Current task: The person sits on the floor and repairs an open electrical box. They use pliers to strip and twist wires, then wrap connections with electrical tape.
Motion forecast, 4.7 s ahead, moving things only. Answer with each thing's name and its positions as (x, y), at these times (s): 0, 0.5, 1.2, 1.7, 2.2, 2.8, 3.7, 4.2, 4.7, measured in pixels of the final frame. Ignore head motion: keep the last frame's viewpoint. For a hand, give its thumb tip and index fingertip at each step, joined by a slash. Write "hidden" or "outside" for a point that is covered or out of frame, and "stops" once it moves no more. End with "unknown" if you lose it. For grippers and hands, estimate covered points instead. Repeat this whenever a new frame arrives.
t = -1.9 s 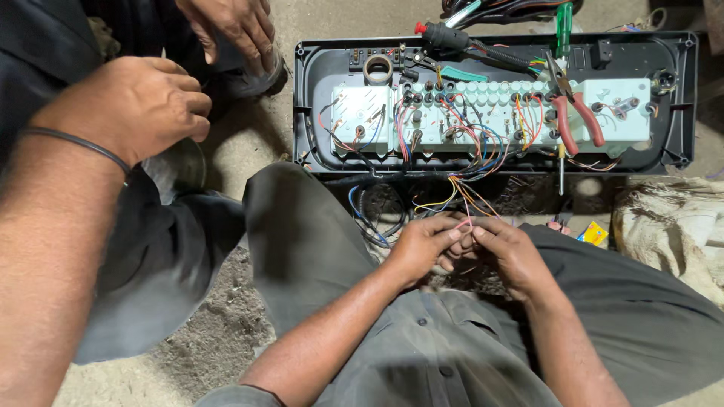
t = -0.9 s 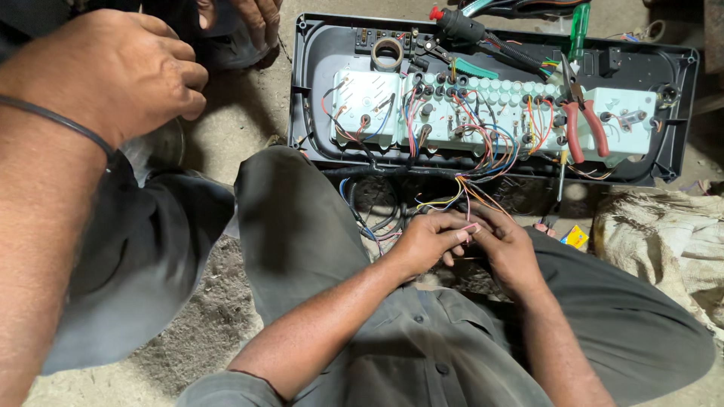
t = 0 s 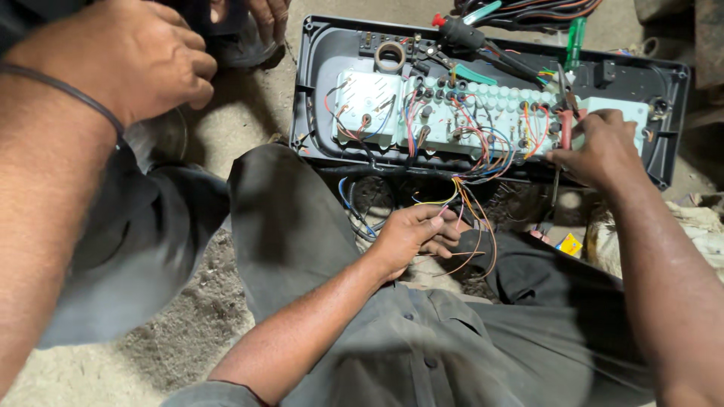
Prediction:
red-handled pliers: (570, 111) (554, 222) (463, 245) (459, 247) (489, 244) (559, 80) stops
left hand: (438, 218)/(452, 217) (433, 220)/(444, 217) (447, 238)/(449, 231) (436, 240)/(441, 236) (406, 221)/(408, 233) (432, 235)/(432, 223) (452, 249)/(457, 241) stops
right hand: (553, 159)/(580, 128) (531, 257)/(530, 235) (464, 274)/(471, 255) (466, 267)/(465, 252) (483, 269)/(468, 263) (557, 162)/(568, 168) (461, 256)/(452, 248) stops

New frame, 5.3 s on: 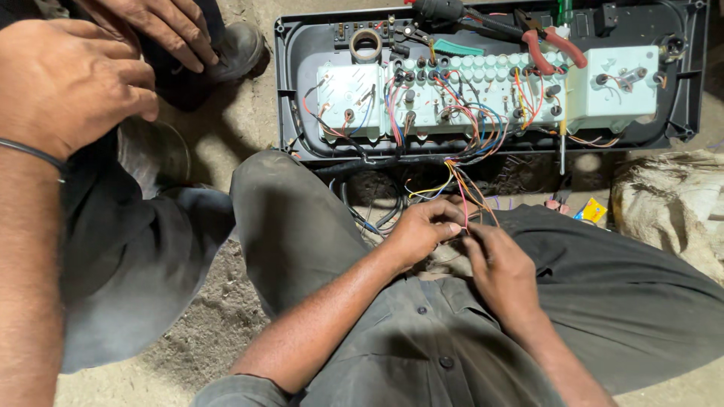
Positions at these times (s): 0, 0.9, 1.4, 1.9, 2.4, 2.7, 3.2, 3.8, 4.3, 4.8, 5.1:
roll of black electrical tape: (364, 45) (364, 45) (364, 45) (364, 45) (364, 45) (364, 45) (364, 45) (364, 45) (364, 45) (395, 83) (413, 105)
bunch of thin colored wires: (465, 207) (468, 205) (466, 204) (464, 204) (467, 197) (467, 196) (462, 204) (461, 201) (483, 200) (474, 204) (471, 212)
left hand: (457, 233)/(462, 226) (462, 230)/(466, 227) (458, 226)/(463, 222) (456, 226)/(462, 221) (456, 223)/(462, 220) (460, 223)/(466, 221) (455, 223)/(461, 219) (450, 219)/(459, 211) (453, 199)/(455, 180) (399, 63)/(368, 39) (420, 134)/(397, 96)
right hand: (468, 244)/(473, 230) (475, 228)/(466, 233) (473, 235)/(474, 229) (469, 237)/(472, 232) (468, 233)/(473, 227) (471, 227)/(467, 229) (466, 226)/(459, 227) (464, 225)/(449, 234) (498, 218)/(488, 220) (485, 226)/(480, 235) (474, 245)/(464, 235)

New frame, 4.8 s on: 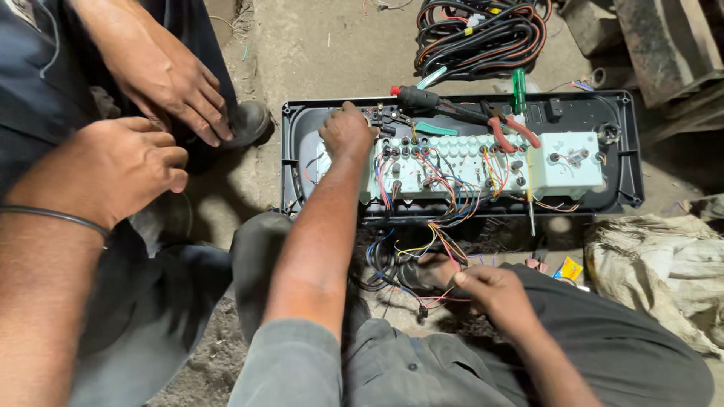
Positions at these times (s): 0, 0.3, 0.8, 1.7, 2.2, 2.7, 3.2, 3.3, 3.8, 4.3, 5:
roll of black electrical tape: (369, 156) (382, 175) (422, 297) (419, 298) (429, 283) (438, 284) (431, 287) (430, 287) (446, 287) (422, 271) (442, 278)
bunch of thin colored wires: (449, 257) (446, 265) (438, 271) (449, 266) (438, 263) (441, 266) (437, 263) (435, 263) (435, 261) (424, 257) (430, 257)
left hand: (375, 131)/(348, 112) (394, 195)/(373, 161) (419, 322)/(424, 276) (421, 312)/(415, 281) (434, 302)/(434, 282) (433, 305)/(427, 298) (424, 309)/(415, 302) (423, 308)/(417, 299) (433, 300)/(437, 295) (419, 283)/(421, 273) (440, 272)/(433, 286)
right hand: (460, 278)/(456, 286) (450, 298)/(441, 288) (437, 303)/(432, 286) (458, 290)/(453, 286) (449, 282)/(443, 277) (454, 281)/(448, 283) (442, 295)/(437, 293) (442, 295)/(436, 290) (434, 300)/(427, 298) (433, 289)/(430, 292) (431, 289)/(428, 304)

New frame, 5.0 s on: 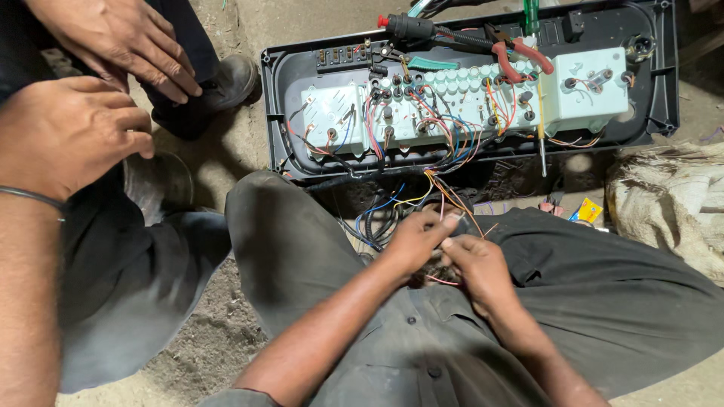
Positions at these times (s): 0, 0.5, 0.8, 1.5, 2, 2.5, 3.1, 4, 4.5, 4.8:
roll of black electrical tape: (452, 227) (451, 235) (450, 229) (463, 230) (434, 235) (436, 227) (436, 226) (434, 245) (456, 229) (442, 249)
left hand: (453, 223)/(447, 238) (448, 241)/(448, 238) (463, 234)/(439, 218) (454, 236)/(451, 229) (436, 224)/(431, 241) (450, 229)/(441, 238) (454, 221)/(450, 220) (453, 228)/(446, 226) (454, 216)/(458, 219) (453, 224)/(439, 226)
right hand: (445, 241)/(442, 256) (457, 240)/(456, 234) (447, 256)/(443, 255) (453, 247)/(453, 243) (451, 238)/(454, 231) (456, 239)/(457, 233) (449, 240)/(449, 236) (471, 247)/(471, 229) (458, 234)/(455, 239) (458, 254)/(463, 235)

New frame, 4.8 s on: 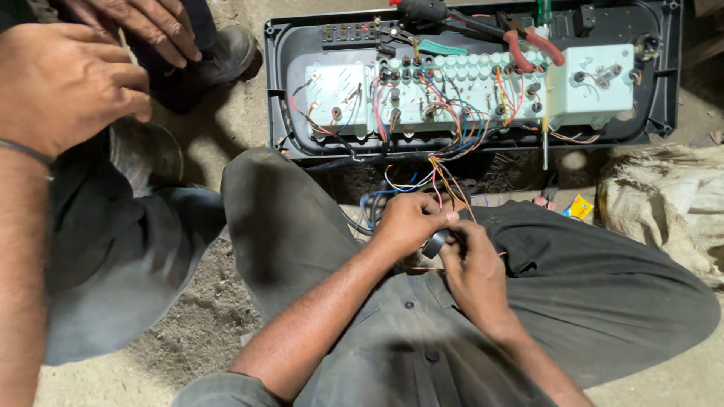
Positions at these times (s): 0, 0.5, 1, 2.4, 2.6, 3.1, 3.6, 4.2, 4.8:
roll of black electrical tape: (436, 243) (440, 228) (435, 246) (340, 39) stops
bunch of thin colored wires: (439, 197) (440, 202) (445, 199) (449, 183) (450, 186) (444, 185) (448, 178) (444, 191) (446, 188)
left hand: (447, 219)/(432, 221) (432, 223)/(436, 211) (434, 239)/(434, 224) (443, 189)/(435, 189) (443, 192)/(443, 194) (435, 190)/(434, 183) (430, 183)/(432, 182) (441, 201)/(441, 198) (438, 196)/(435, 193)
right hand: (449, 249)/(457, 231) (458, 232)/(458, 223) (443, 221)/(442, 219) (459, 171)/(463, 163) (461, 173)/(462, 165) (450, 180)/(455, 169) (468, 171)/(463, 167) (442, 185)/(435, 180) (446, 181)/(449, 182)

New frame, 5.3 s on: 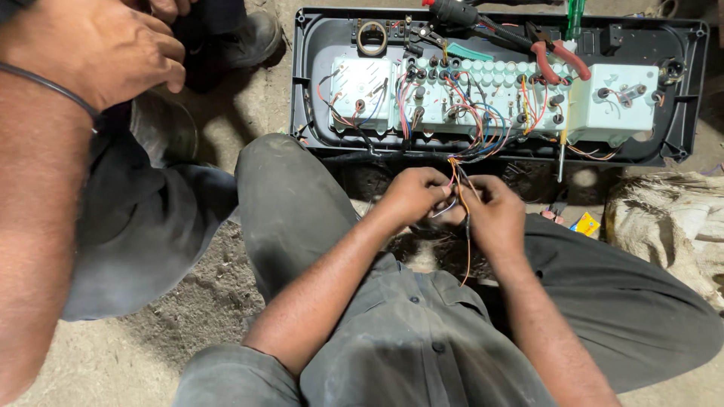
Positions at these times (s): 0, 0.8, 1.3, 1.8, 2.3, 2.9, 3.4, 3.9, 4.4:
bunch of thin colored wires: (459, 190) (458, 189) (450, 179) (445, 175) (411, 190) (378, 185) (390, 193) (390, 200) (405, 197)
left hand: (448, 189)/(449, 188) (442, 195)/(447, 187) (438, 184)/(449, 178) (415, 175)/(414, 185) (384, 198)/(383, 201) (350, 191)/(352, 183) (366, 183)/(372, 176) (361, 185)/(366, 181) (352, 179)/(357, 179)
right hand: (463, 189)/(469, 182) (467, 189)/(460, 184) (459, 195)/(454, 173) (468, 192)/(464, 183) (456, 194)/(434, 174) (396, 201)/(378, 180) (390, 209)/(392, 202) (399, 220)/(400, 209) (583, 69)/(601, 59)

